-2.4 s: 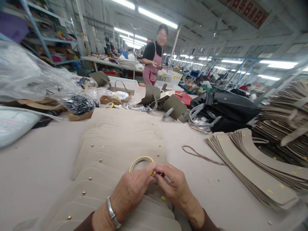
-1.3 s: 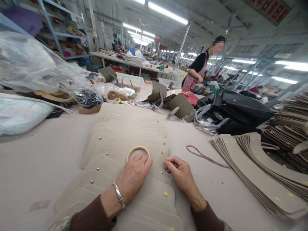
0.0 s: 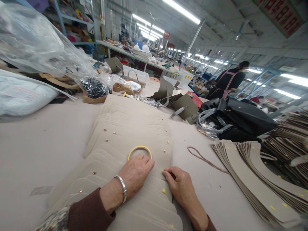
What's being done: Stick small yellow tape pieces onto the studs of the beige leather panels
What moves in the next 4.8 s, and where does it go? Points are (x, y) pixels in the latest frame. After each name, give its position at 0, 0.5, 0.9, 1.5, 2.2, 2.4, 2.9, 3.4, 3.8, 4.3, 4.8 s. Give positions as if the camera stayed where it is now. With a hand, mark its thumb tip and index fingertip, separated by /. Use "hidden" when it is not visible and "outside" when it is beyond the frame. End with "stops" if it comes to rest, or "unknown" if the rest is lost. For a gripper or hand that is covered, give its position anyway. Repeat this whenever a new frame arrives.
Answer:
yellow tape roll: (140, 158) (144, 156) (148, 161) (149, 158) (145, 155) (144, 155) (143, 156) (149, 156) (151, 157) (151, 157) (148, 152)
small yellow tape piece: hidden hidden hidden hidden (164, 161) (164, 161) (164, 162) (164, 174) stops
left hand: (147, 166)/(150, 171) (153, 164)/(157, 164) (158, 168)/(163, 156) (160, 163)/(159, 170) (152, 166)/(154, 168) (151, 166)/(153, 168) (149, 165)/(152, 169) (158, 165)/(164, 159) (161, 169)/(166, 159) (161, 165)/(160, 171) (155, 165)/(156, 167)
right hand: (166, 172)/(163, 175) (164, 177)/(167, 187) (164, 168)/(159, 166) (167, 165)/(163, 168) (165, 162)/(163, 165) (166, 162)/(164, 162) (166, 162)/(163, 165) (166, 167)/(162, 168) (166, 168)/(160, 169) (166, 166)/(164, 169) (167, 160)/(166, 164)

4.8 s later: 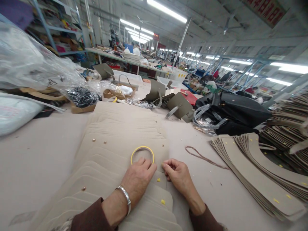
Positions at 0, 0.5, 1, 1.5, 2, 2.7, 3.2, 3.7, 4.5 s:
yellow tape roll: (142, 158) (142, 160) (141, 161) (143, 159) (143, 164) (144, 155) (137, 155) (137, 155) (133, 157)
small yellow tape piece: (163, 164) (163, 164) (161, 163) hidden hidden (159, 176) stops
left hand: (150, 171)/(152, 173) (149, 170)/(151, 173) (149, 171)/(151, 175) (153, 170)/(159, 160) (155, 173)/(157, 160) (154, 162)/(155, 167) (146, 168)/(147, 171) (144, 165)/(146, 169) (139, 165)/(144, 169)
right hand: (163, 164)/(162, 168) (165, 163)/(166, 162) (164, 164)/(162, 169) (162, 174)/(161, 179) (159, 170)/(154, 172) (162, 153)/(163, 158) (159, 154)/(159, 158) (160, 153)/(162, 155) (163, 154)/(162, 150)

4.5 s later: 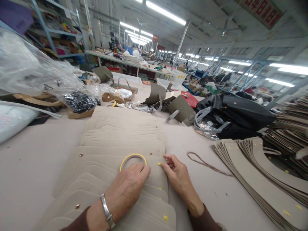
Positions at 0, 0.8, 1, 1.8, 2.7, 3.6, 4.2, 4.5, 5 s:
yellow tape roll: (133, 167) (127, 164) (127, 165) (135, 171) (133, 171) (134, 174) (136, 173) (135, 171) (136, 170)
left hand: (139, 176)/(145, 181) (130, 176)/(136, 180) (131, 177)/(136, 181) (145, 183)/(150, 178) (143, 182)/(144, 186) (144, 184)/(146, 189) (147, 185)/(152, 170) (146, 182)/(147, 186) (146, 181)/(147, 186)
right hand: (164, 163)/(163, 158) (159, 174)/(156, 174) (160, 167)/(158, 167) (153, 182)/(148, 187) (154, 176)/(153, 182) (155, 177)/(153, 182) (153, 181)/(148, 183) (156, 180)/(150, 184) (154, 165)/(155, 169)

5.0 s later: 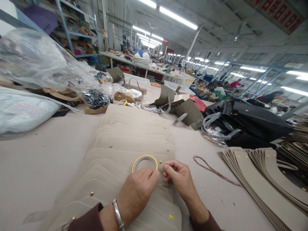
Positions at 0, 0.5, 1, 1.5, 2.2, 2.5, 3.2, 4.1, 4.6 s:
yellow tape roll: (145, 167) (142, 165) (142, 165) (143, 164) (146, 166) (148, 167) (138, 161) (148, 165) (150, 170)
small yellow tape piece: (164, 165) (159, 161) (160, 163) (158, 172) (158, 172) (158, 172) (158, 172) hidden hidden
left hand: (154, 178)/(156, 184) (149, 177)/(152, 180) (148, 177)/(152, 179) (152, 173)/(158, 171) (156, 175)/(157, 178) (157, 177)/(157, 185) (145, 170)/(149, 172) (157, 177)/(161, 177) (160, 180)/(165, 169)
right hand: (163, 164)/(162, 168) (162, 162)/(159, 164) (163, 165)/(160, 166) (162, 169)/(158, 171) (164, 177)/(158, 180) (163, 171)/(163, 175) (169, 174)/(166, 179) (169, 179)/(166, 184) (166, 179)/(161, 182)

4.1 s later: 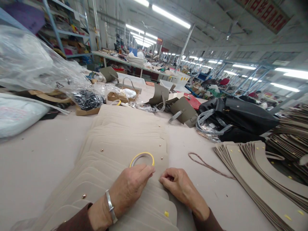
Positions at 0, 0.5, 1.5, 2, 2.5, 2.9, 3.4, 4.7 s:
yellow tape roll: (142, 164) (144, 169) (140, 159) (139, 160) (138, 161) (136, 151) (133, 162) (139, 161)
left hand: (150, 175)/(155, 175) (154, 179)/(159, 167) (148, 170)/(151, 172) (143, 171)/(149, 172) (143, 170)/(149, 173) (143, 159)/(148, 158) (142, 169)/(145, 170) (149, 168)/(152, 174)
right hand: (164, 177)/(161, 182) (159, 177)/(155, 180) (163, 157)/(162, 160) (162, 157)/(164, 156) (162, 157)/(160, 160) (166, 157)/(164, 155) (164, 159)/(163, 156) (159, 170)/(154, 174)

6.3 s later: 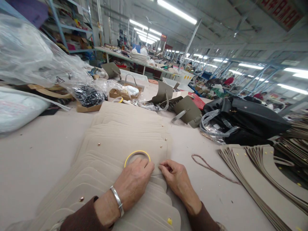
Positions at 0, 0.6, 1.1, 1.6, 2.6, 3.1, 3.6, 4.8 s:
yellow tape roll: (138, 163) (143, 163) (142, 162) (142, 162) (140, 160) (138, 159) (139, 160) (134, 153)
small yellow tape piece: hidden hidden hidden (165, 161) (160, 162) (155, 177) stops
left hand: (148, 171)/(150, 176) (154, 172)/(160, 160) (153, 170)/(153, 176) (152, 170)/(153, 176) (143, 170)/(149, 173) (147, 168)/(149, 173) (150, 166)/(157, 156) (141, 162)/(144, 165)
right hand: (161, 167)/(159, 170) (162, 170)/(158, 167) (162, 173)/(157, 176) (165, 160)/(164, 164) (162, 161)/(160, 166) (165, 160)/(163, 157) (164, 167)/(160, 168) (157, 161)/(156, 165)

